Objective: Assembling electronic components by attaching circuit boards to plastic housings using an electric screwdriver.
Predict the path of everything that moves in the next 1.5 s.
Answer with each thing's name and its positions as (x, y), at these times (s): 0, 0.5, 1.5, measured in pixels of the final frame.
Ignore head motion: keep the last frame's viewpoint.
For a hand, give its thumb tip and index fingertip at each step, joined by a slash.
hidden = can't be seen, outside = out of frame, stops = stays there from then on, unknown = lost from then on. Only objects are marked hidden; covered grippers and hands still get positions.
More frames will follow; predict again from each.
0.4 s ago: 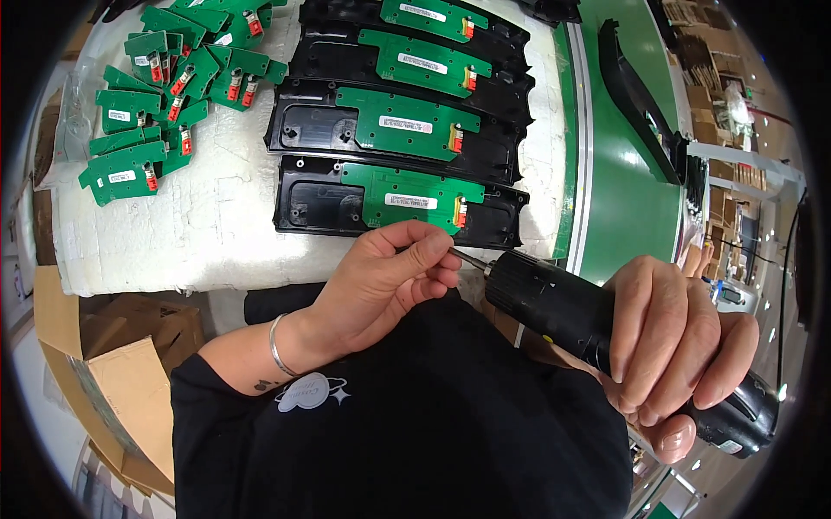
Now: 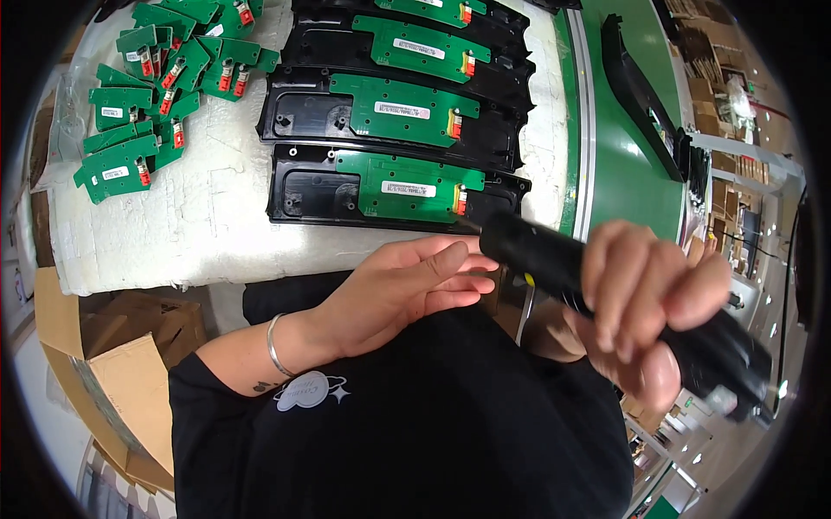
black electric screwdriver: (623, 306) (611, 261) (629, 333)
left hand: (447, 245)/(475, 250) (445, 269)/(455, 282) (456, 224)/(480, 245)
right hand: (647, 370)/(684, 314) (600, 282)/(627, 218) (652, 420)/(700, 369)

